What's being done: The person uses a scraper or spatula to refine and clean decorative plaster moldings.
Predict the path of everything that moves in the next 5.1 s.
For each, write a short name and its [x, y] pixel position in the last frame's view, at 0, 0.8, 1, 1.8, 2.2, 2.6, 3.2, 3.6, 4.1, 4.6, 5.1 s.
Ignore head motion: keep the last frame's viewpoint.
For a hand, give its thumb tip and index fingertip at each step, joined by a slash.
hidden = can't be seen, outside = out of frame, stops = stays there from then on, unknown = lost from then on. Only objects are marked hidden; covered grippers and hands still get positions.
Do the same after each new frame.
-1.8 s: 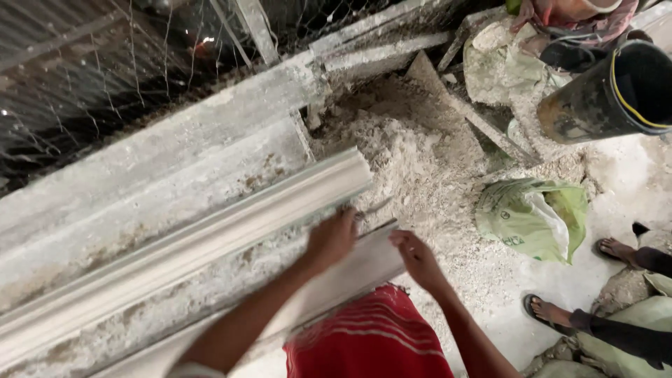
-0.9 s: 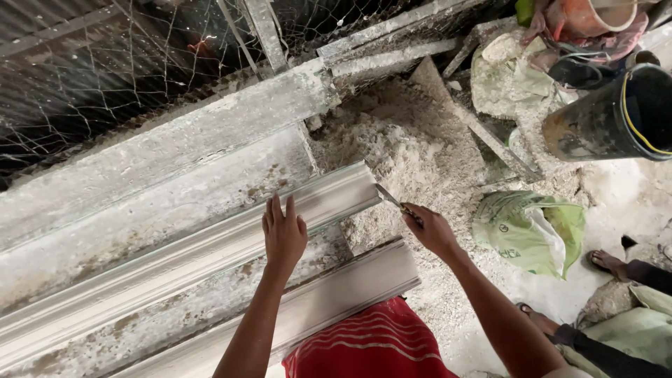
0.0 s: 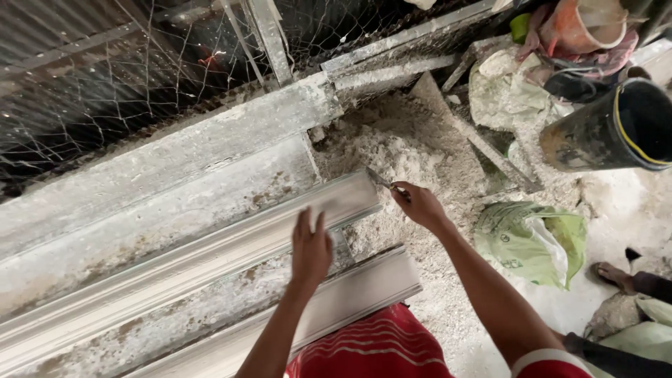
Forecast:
metal scraper with dark handle: [388, 186] [313, 157] [300, 161] [270, 175] [354, 190] [349, 294] outside outside outside outside outside
left hand: [326, 233]/[320, 211] [299, 169]/[306, 158] [276, 177]/[287, 161] [262, 177]/[261, 185] [336, 212]/[334, 198] [346, 319]/[340, 310] outside outside outside outside outside
right hand: [395, 194]/[395, 187] [380, 247]/[376, 230] [389, 248]/[385, 232] [397, 250]/[392, 240] [407, 264]/[402, 255] [406, 279]/[400, 272] outside/[236, 372] outside outside outside outside

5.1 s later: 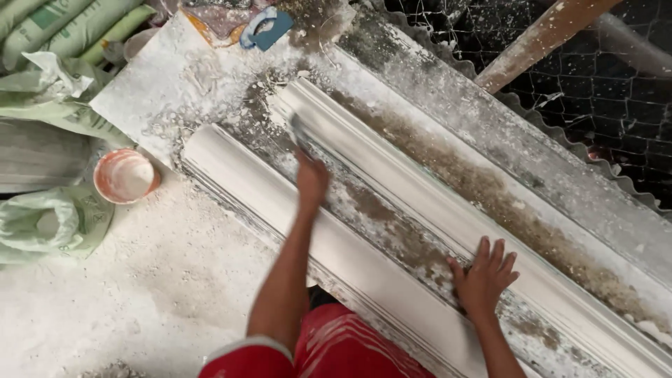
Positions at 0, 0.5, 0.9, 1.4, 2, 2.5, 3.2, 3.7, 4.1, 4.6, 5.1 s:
metal scraper with dark handle: [299, 139] [284, 129] [298, 130] [333, 159] [298, 132] [440, 243] [445, 235] [409, 195] [487, 259] [612, 353] [542, 306]
left hand: [320, 164]/[297, 146] [299, 142]/[282, 133] [319, 151]/[300, 137] [319, 177]/[315, 163] [277, 137]/[289, 136] [428, 249]/[432, 253] [431, 242]/[425, 242] [385, 198]/[399, 198] [462, 262]/[473, 265] [591, 353]/[590, 352] [518, 307]/[532, 306]
right hand: [448, 259]/[487, 239] [448, 255]/[484, 236] [457, 263]/[483, 247] [469, 308]/[480, 300] [399, 286]/[430, 286] [389, 300]/[417, 299] [407, 316]/[426, 312] [406, 363]/[422, 363] outside outside outside

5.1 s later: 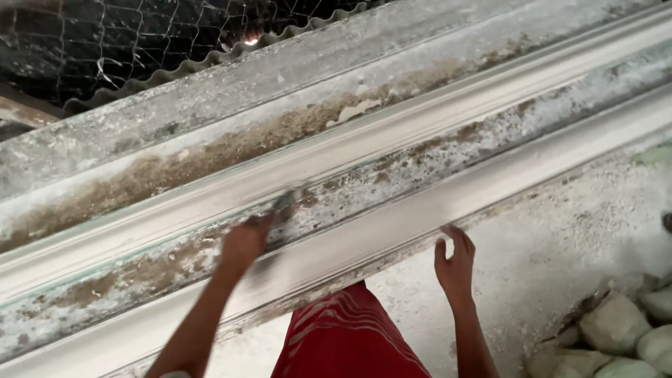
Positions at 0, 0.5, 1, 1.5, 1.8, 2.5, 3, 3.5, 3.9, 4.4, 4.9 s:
metal scraper with dark handle: [277, 209] [420, 155] [386, 174] [513, 124] [487, 148] [566, 110] [501, 131] [626, 85] [561, 107] outside outside
left hand: [261, 232]/[272, 217] [415, 176]/[423, 170] [377, 196]/[387, 181] [507, 144]/[510, 133] [478, 171]/[487, 155] [563, 128]/[560, 125] [493, 155]/[497, 141] [620, 103]/[624, 92] [554, 127]/[563, 114] outside outside
right hand: [440, 242]/[442, 229] [460, 189]/[459, 177] [472, 172]/[477, 158] [518, 169]/[518, 153] [550, 151]/[550, 138] [588, 161]/[589, 151] [610, 153]/[608, 145] [660, 120]/[654, 114] [671, 101]/[669, 91] outside outside

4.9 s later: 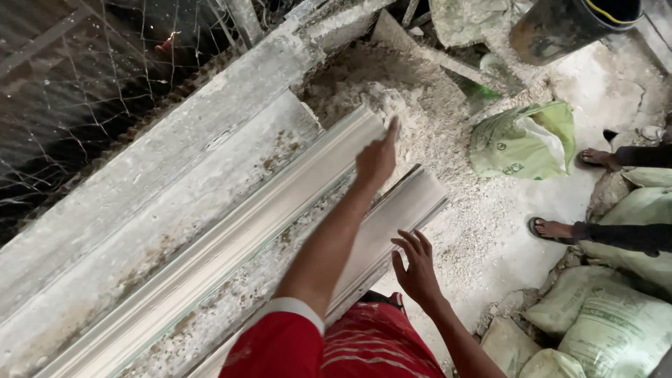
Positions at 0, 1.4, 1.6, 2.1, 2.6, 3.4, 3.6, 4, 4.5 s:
metal scraper with dark handle: [390, 124] [285, 120] [281, 122] [294, 116] [298, 112] [304, 107] [306, 106] [286, 172] [260, 256]
left hand: [388, 146]/[392, 120] [277, 121]/[270, 138] [276, 122]/[261, 126] [275, 138]/[284, 126] [320, 122]/[317, 118] [288, 100]/[288, 102] [287, 101]/[284, 108] [307, 117]/[323, 106] [270, 283]/[260, 271]
right hand: [394, 255]/[393, 242] [360, 237]/[356, 224] [362, 236]/[361, 218] [363, 237]/[359, 218] [362, 236]/[358, 218] [373, 242]/[370, 227] [373, 240]/[371, 226] [370, 238]/[367, 224] [373, 244]/[368, 231]

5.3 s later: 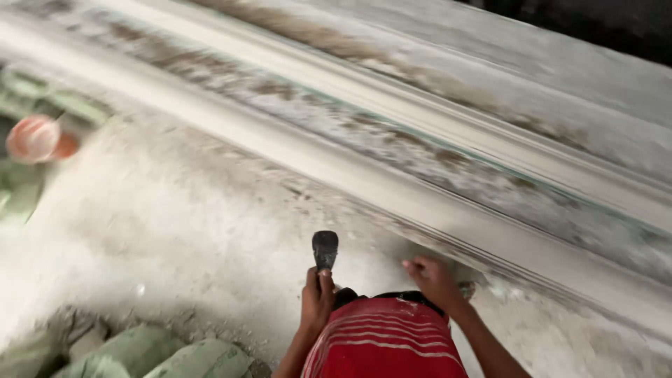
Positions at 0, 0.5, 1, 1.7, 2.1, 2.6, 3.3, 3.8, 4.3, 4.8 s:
metal scraper with dark handle: [324, 258] [194, 240] [86, 62] outside outside outside outside outside outside outside
left hand: [327, 272]/[330, 276] [195, 245]/[207, 246] [84, 66]/[99, 70] outside outside outside outside outside outside outside
right hand: [406, 266]/[407, 271] [224, 230]/[227, 225] [94, 87]/[102, 68] outside outside/[23, 2] outside/[14, 6] outside outside outside outside

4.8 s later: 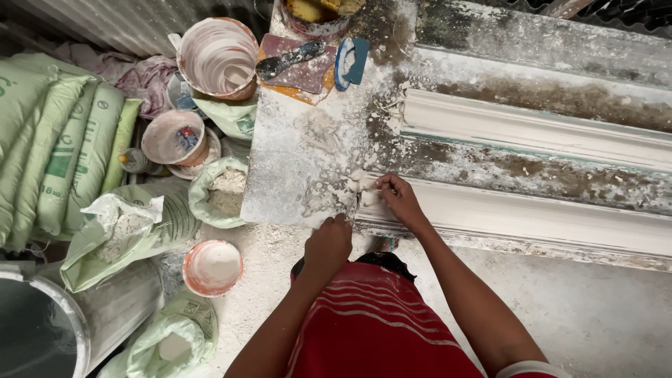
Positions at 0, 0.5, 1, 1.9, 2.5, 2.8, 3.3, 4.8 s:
metal scraper with dark handle: [354, 209] [358, 205] [351, 199] [361, 188] [238, 170] [289, 180] [311, 199] [291, 176]
left hand: [350, 224]/[342, 223] [358, 215]/[349, 220] [357, 186]/[352, 188] [351, 200]/[346, 209] [232, 166]/[234, 162] [285, 180]/[292, 175] [314, 217]/[311, 215] [305, 214]/[290, 185]
right hand: [381, 188]/[377, 186] [379, 199]/[383, 199] [381, 200]/[382, 199] [394, 213]/[402, 210] [430, 198]/[429, 186] [429, 198]/[426, 187] [409, 194]/[403, 185] [421, 187]/[417, 181]

